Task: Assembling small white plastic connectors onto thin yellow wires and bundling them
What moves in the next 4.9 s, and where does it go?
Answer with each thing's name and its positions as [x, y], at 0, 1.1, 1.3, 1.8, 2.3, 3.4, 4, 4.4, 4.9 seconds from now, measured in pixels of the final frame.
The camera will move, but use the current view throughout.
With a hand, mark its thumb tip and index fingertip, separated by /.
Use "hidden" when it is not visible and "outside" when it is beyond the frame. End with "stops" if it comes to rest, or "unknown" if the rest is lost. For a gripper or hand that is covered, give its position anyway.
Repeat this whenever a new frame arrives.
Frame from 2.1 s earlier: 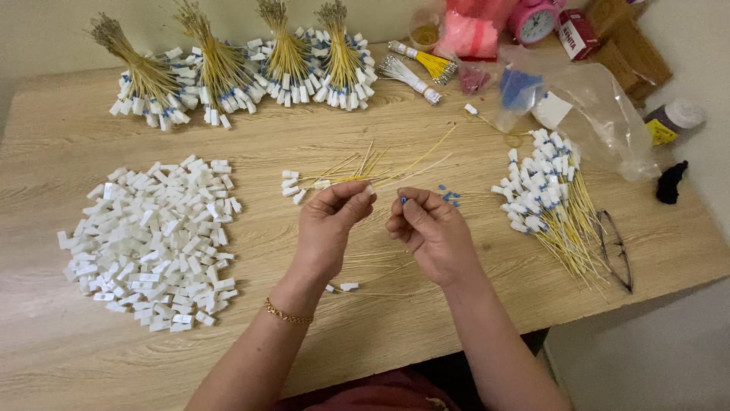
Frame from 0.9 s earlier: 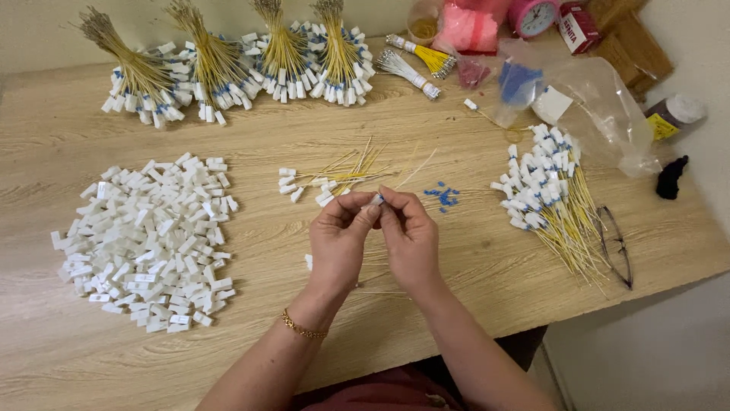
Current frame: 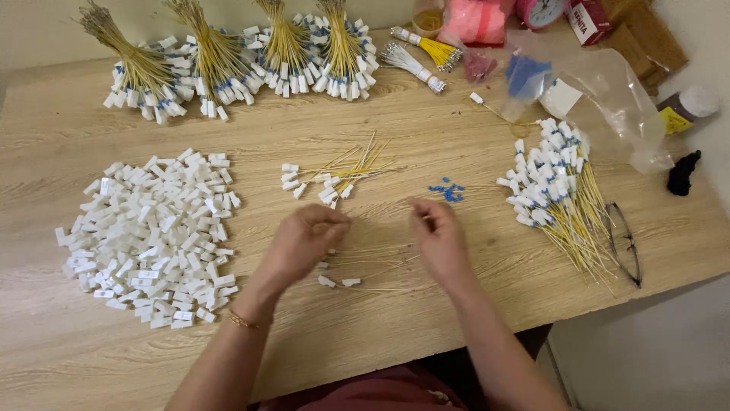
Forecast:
white connector with yellow and white wires: hidden hidden hidden hidden hidden [320, 195] [389, 196] [387, 198] [365, 249]
small blue plastic clip: hidden hidden hidden hidden hidden [390, 202] [379, 201] [376, 201] [360, 242]
left hand: [350, 234]/[352, 226] [304, 190]/[302, 177] [304, 193]/[300, 181] [301, 192]/[302, 180] [309, 211]/[308, 199] [312, 162]/[316, 147] [377, 214]/[374, 200] [373, 210]/[369, 201] [351, 262]/[350, 252]
right hand: [414, 217]/[411, 205] [444, 179]/[449, 180] [446, 173]/[449, 180] [430, 183]/[429, 174] [398, 202]/[396, 196] [394, 207]/[391, 197] [383, 202]/[379, 196] [380, 211]/[376, 193] [370, 264]/[363, 246]

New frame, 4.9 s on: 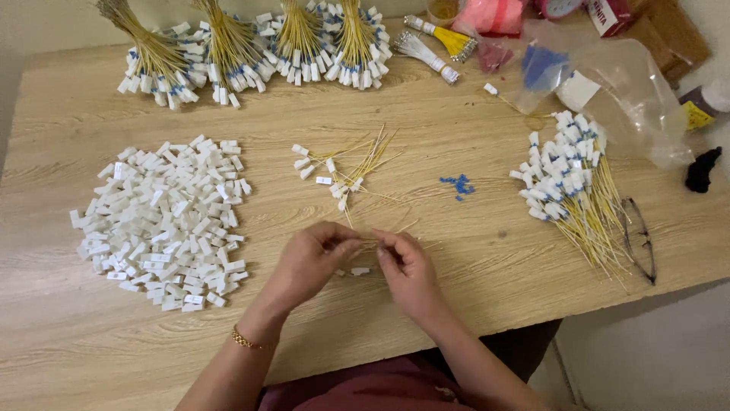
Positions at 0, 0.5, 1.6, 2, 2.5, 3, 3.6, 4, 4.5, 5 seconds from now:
white connector with yellow and white wires: hidden [344, 161] [399, 192] [405, 193] [414, 186] [412, 183] [412, 186] [393, 204] [387, 235] [387, 235]
small blue plastic clip: [369, 230] [355, 264] stops
small blue plastic clip: hidden hidden hidden [401, 197] [402, 195] [399, 193] [400, 194] [389, 209] hidden hidden
left hand: [360, 249]/[359, 240] [329, 179]/[336, 167] [369, 186]/[370, 172] [386, 203]/[383, 187] [391, 209]/[390, 191] [393, 205]/[391, 188] [389, 204]/[390, 189] [384, 213]/[383, 201] [346, 195]/[342, 182] [314, 177]/[313, 168]
right hand: [379, 252]/[372, 234] [476, 208]/[474, 202] [421, 209]/[421, 201] [400, 198]/[404, 190] [402, 199]/[406, 192] [398, 199]/[400, 191] [403, 197]/[400, 191] [395, 215]/[388, 206] [463, 209]/[462, 199] [477, 213]/[476, 204]

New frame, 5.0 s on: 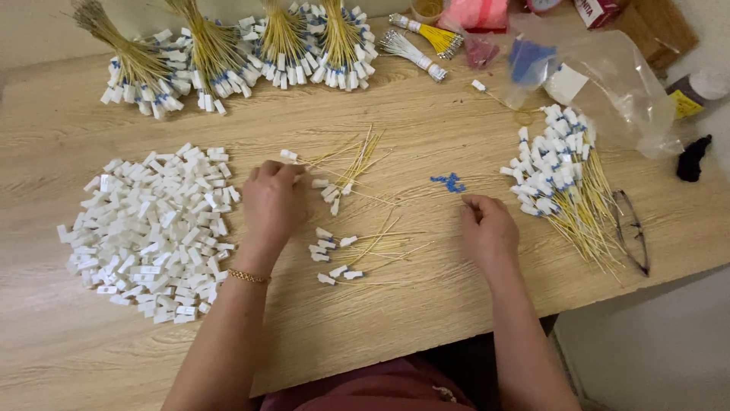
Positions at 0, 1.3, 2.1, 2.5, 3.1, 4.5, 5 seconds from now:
white connector with yellow and white wires: [319, 160] [347, 178] [392, 199] [398, 190] [396, 191] [355, 247] [355, 247]
left hand: [303, 181]/[302, 172] [318, 183]/[326, 174] [389, 214]/[386, 197] [379, 212]/[379, 195] [375, 208]/[376, 195] [307, 175]/[308, 161] [301, 166]/[297, 144]
right hand: [467, 211]/[466, 201] [425, 182]/[431, 182] [397, 197]/[396, 196] [396, 198]/[391, 193] [390, 206]/[385, 195] [440, 175]/[445, 176] [438, 187]/[440, 181]

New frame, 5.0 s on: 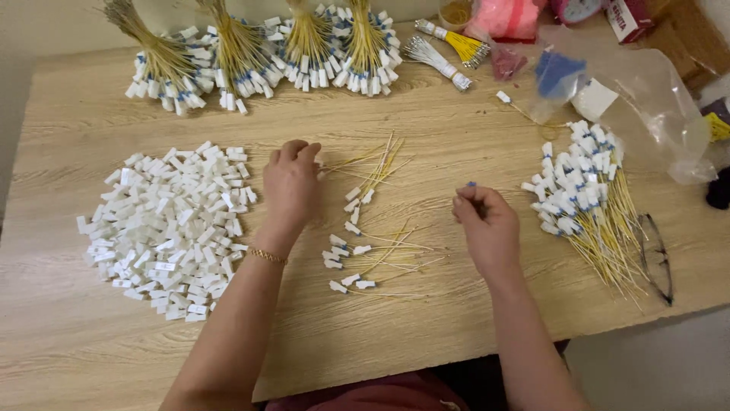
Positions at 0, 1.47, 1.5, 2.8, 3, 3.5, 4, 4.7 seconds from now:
white connector with yellow and white wires: [342, 166] [347, 178] [347, 178] [403, 205] [404, 187] [413, 205] [420, 202] [420, 202]
small blue plastic clip: hidden [456, 203] [456, 203] [415, 224] [415, 224] [412, 223] [410, 213] [409, 213]
left hand: [318, 170]/[316, 149] [321, 196]/[324, 182] [321, 198]/[325, 182] [363, 199]/[366, 186] [371, 206]/[370, 189] [388, 215]/[387, 201] [403, 224]/[397, 214] [398, 222]/[393, 215]
right hand: [458, 201]/[460, 195] [458, 211]/[457, 205] [457, 211]/[457, 205] [421, 227]/[413, 219] [423, 226]/[415, 217] [414, 228]/[415, 220] [416, 216]/[412, 208] [416, 223]/[413, 209]

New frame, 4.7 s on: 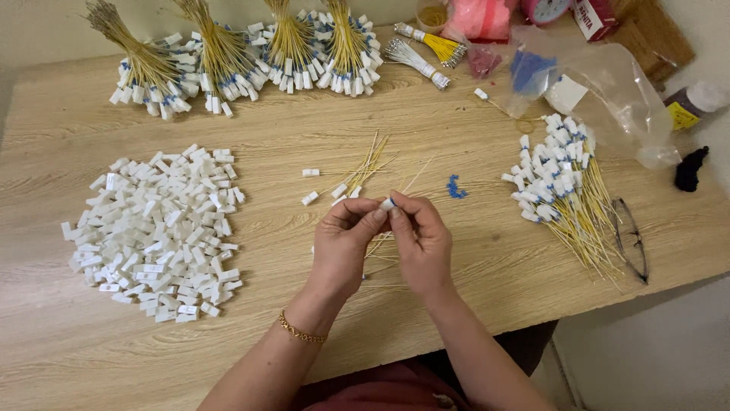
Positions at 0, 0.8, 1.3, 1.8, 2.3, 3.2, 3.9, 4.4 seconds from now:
white connector with yellow and white wires: [403, 190] [385, 238] hidden hidden hidden hidden hidden hidden
white connector with yellow and white wires: [335, 184] [335, 184] [335, 184] [337, 178] [363, 186] [395, 203] [398, 193] [390, 197]
small blue plastic clip: [392, 201] [374, 241] hidden hidden hidden hidden hidden hidden
left hand: [383, 210]/[378, 204] [372, 244]/[373, 232] [314, 208]/[303, 188] [312, 201]/[307, 191] [316, 193]/[323, 182] [372, 216]/[373, 202] [376, 214]/[377, 199] [369, 210]/[373, 197]
right hand: [399, 209]/[396, 196] [442, 198]/[440, 189] [445, 192]/[448, 185] [442, 187]/[449, 181] [438, 174]/[443, 178] [390, 210]/[394, 201] [388, 205]/[388, 197] [381, 211]/[380, 200]

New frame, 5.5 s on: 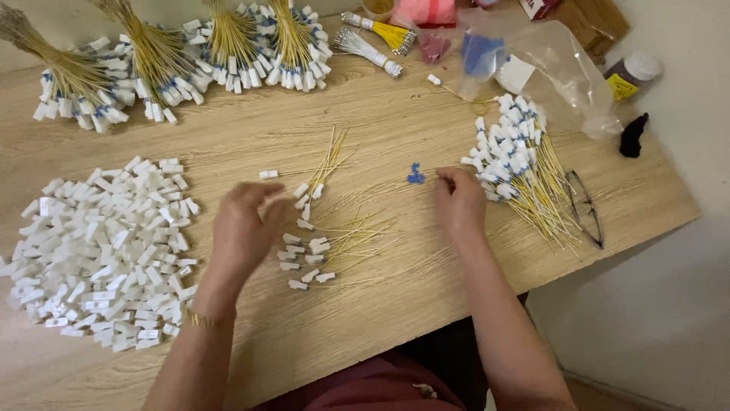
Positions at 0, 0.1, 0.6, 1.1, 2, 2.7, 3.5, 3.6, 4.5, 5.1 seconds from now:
white connector with yellow and white wires: [297, 172] [297, 172] [295, 174] [292, 176] [362, 182] [376, 190] [372, 194] [372, 196] [372, 188] [367, 190]
left hand: [287, 203]/[284, 188] [270, 188]/[264, 169] [267, 182]/[266, 176] [265, 186]/[261, 177] [331, 205]/[327, 187] [342, 209]/[340, 195] [349, 211]/[342, 195] [353, 212]/[345, 196] stops
right hand: [441, 181]/[439, 173] [434, 180]/[432, 171] [423, 178]/[426, 173] [429, 187]/[429, 176] [360, 212]/[366, 208] [359, 214]/[360, 204] [365, 211]/[363, 205] [361, 212]/[357, 203] stops

